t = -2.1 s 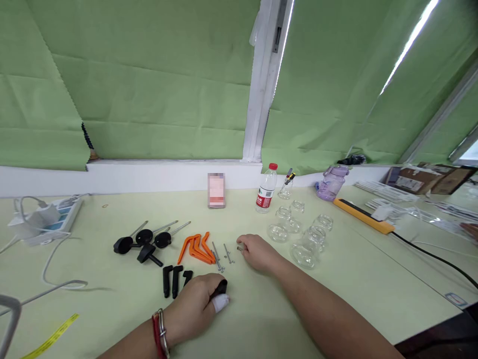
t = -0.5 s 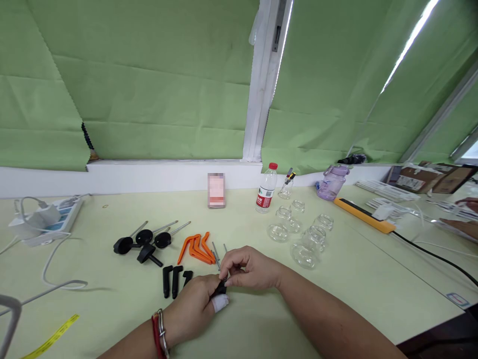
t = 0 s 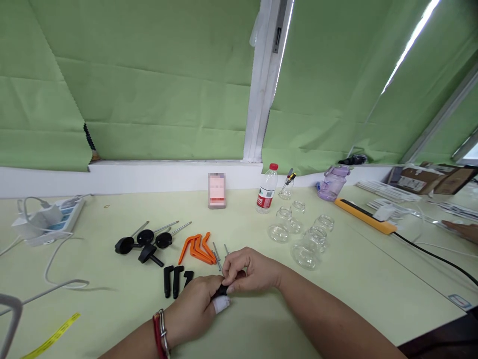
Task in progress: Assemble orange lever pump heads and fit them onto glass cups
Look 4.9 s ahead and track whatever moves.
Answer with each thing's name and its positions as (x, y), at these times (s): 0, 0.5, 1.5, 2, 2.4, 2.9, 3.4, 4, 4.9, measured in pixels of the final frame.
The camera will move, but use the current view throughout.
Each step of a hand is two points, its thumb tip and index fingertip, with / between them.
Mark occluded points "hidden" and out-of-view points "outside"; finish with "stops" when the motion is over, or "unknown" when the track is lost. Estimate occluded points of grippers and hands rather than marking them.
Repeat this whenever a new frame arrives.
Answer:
black plastic spout: (222, 289) (228, 283) (244, 290) (251, 284) (245, 290) (237, 287) (235, 281) (232, 286) (232, 286)
black plastic spout: (188, 277) (199, 281) (220, 289) (221, 292) (225, 292) (227, 286) (226, 283) (226, 285) (225, 295)
black plastic spout: (176, 281) hidden hidden (213, 302) (217, 304) (220, 296) (219, 294) (219, 298) hidden
left hand: (228, 298)/(227, 301) (210, 272)/(208, 273) (221, 300)/(216, 289) (226, 315)/(223, 272) (230, 317)/(231, 278) (236, 309)/(233, 275) (234, 302)/(232, 270) (232, 310)/(233, 271) (231, 311)/(238, 274)
right hand: (229, 296)/(227, 291) (231, 276)/(223, 268) (239, 275)/(235, 273) (244, 270)/(240, 267) (239, 274)/(237, 273) (234, 271)/(232, 269) (234, 266)/(230, 265) (236, 263)/(233, 263) (231, 254)/(227, 255)

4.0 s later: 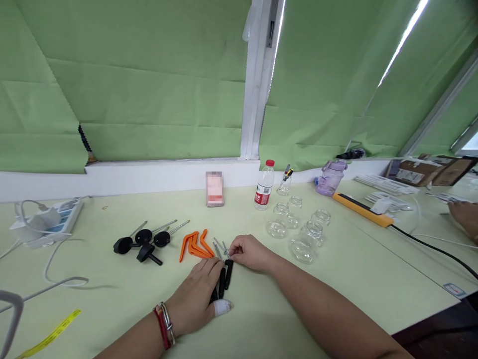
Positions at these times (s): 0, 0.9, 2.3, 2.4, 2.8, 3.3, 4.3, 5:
black plastic spout: (222, 281) (221, 291) (219, 291) (219, 291) (220, 291) (220, 291) (220, 274) (219, 272)
black plastic spout: (215, 293) hidden hidden hidden hidden hidden (215, 278) (212, 274)
silver bolt: (226, 248) (223, 244) (220, 244) (220, 244) (220, 244) (219, 240) (219, 242) (219, 245)
left hand: (229, 305)/(230, 267) (228, 306)/(234, 271) (227, 306)/(233, 270) (227, 307)/(232, 271) (227, 306)/(232, 270) (227, 304)/(232, 270) (230, 286)/(231, 258) (208, 255)/(211, 245)
right hand: (233, 259)/(230, 259) (229, 251)/(225, 252) (225, 258)/(223, 258) (226, 255)/(223, 256) (226, 253)/(223, 255) (223, 263)/(217, 264) (226, 246)/(224, 245) (228, 248)/(226, 248)

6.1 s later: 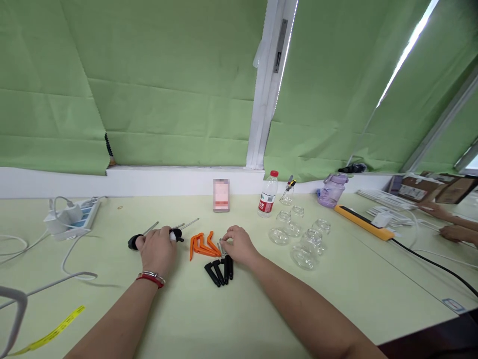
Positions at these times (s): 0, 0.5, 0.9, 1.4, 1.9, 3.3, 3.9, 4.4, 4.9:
black pump head with metal rod: (176, 234) (179, 231) (182, 233) (198, 241) (203, 243) (205, 252) (209, 255) stops
orange lever: (211, 241) (210, 238) (215, 228) (240, 229) (232, 238) (226, 243) (224, 246) stops
left hand: (171, 235)/(174, 234) (176, 237)/(179, 223) (181, 236)/(183, 226) (193, 250)/(200, 235) (199, 249)/(203, 236) (213, 262)/(215, 245) (219, 264)/(219, 245) stops
right hand: (222, 242)/(222, 244) (212, 246)/(214, 249) (217, 232)/(219, 235) (244, 231)/(239, 230) (237, 235)/(230, 237) (236, 243)/(226, 241) (233, 247)/(224, 245) stops

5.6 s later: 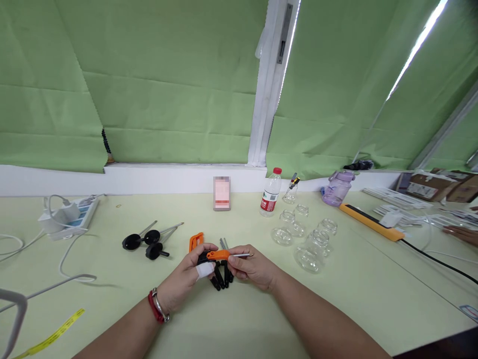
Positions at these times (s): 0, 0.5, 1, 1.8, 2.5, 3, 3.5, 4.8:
black pump head with metal rod: (206, 259) (205, 267) (205, 267) (204, 266) (205, 266) (202, 264) (197, 257) (199, 259)
orange lever: (220, 255) (219, 259) (218, 257) (214, 256) (212, 258) (214, 256) (206, 248) (208, 250)
left hand: (215, 264)/(218, 251) (211, 250)/(221, 259) (212, 250)/(218, 254) (207, 244)/(217, 254) (196, 239)/(218, 251) (203, 244)/(214, 251) (194, 238)/(205, 244) (198, 240)/(208, 247)
right hand: (229, 258)/(219, 259) (227, 264)/(216, 264) (227, 269)/(221, 263) (227, 263)/(220, 264) (226, 265)/(220, 267) (229, 253)/(224, 259) (233, 253)/(225, 251) (251, 242)/(253, 244)

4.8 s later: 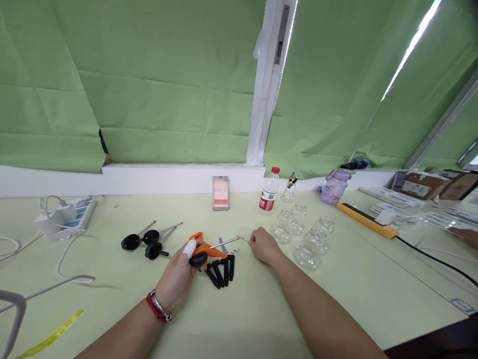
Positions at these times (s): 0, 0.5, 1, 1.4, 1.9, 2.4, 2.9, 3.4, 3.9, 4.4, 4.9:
black pump head with metal rod: (199, 258) (202, 258) (213, 267) (220, 275) (221, 279) (221, 279) (220, 280) (219, 280) (219, 279) (218, 270) (221, 270)
orange lever: (208, 249) (211, 249) (222, 257) (222, 265) (224, 270) (223, 269) (221, 270) (219, 272) (217, 272) (213, 267) (209, 263)
thin metal pin: (245, 239) (248, 229) (245, 227) (222, 259) (222, 264) (221, 264) (219, 262) hidden hidden hidden (214, 284)
left hand: (198, 239)/(207, 246) (198, 239)/(209, 246) (210, 246)/(222, 253) (216, 254)/(230, 258) (219, 259)/(232, 273) (218, 258)/(232, 267) (217, 259)/(227, 275) (215, 258)/(226, 271) (215, 257)/(224, 274) (212, 251)/(223, 256) (221, 261)/(228, 267)
right hand: (250, 241)/(252, 243) (256, 233)/(254, 235) (259, 233)/(252, 226) (231, 260)/(226, 260) (232, 260)/(227, 260) (231, 260)/(227, 261) (228, 264)/(218, 264) (226, 268)/(213, 268) (224, 267)/(215, 273) (222, 277)/(210, 264) (224, 271)/(213, 270)

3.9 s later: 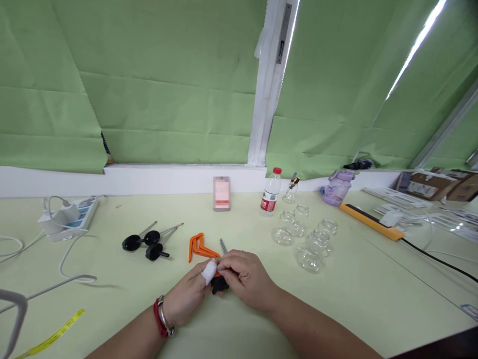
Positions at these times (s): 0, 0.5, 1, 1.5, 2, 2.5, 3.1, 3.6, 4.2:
black plastic spout: hidden hidden hidden hidden (232, 270) (240, 260) (228, 267) stops
black pump head with metal rod: (219, 282) (218, 272) (221, 273) (221, 269) (207, 252) stops
orange lever: (217, 274) (213, 270) (210, 265) (210, 266) (208, 241) stops
thin metal pin: hidden hidden (214, 287) (213, 289) (210, 268) (209, 264) (211, 265) hidden hidden
left hand: (216, 260)/(225, 276) (213, 253)/(223, 258) (221, 263)/(229, 269) (224, 270)/(227, 274) (213, 249)/(216, 253) (210, 247)/(214, 250) (210, 248)/(215, 252) (217, 260)/(217, 252) (218, 262)/(215, 253)
right hand: (224, 270)/(215, 276) (222, 280)/(210, 266) (224, 274)/(213, 273) (225, 276)/(209, 262) (234, 256)/(238, 256) (243, 269)/(244, 265) (230, 272)/(229, 272) stops

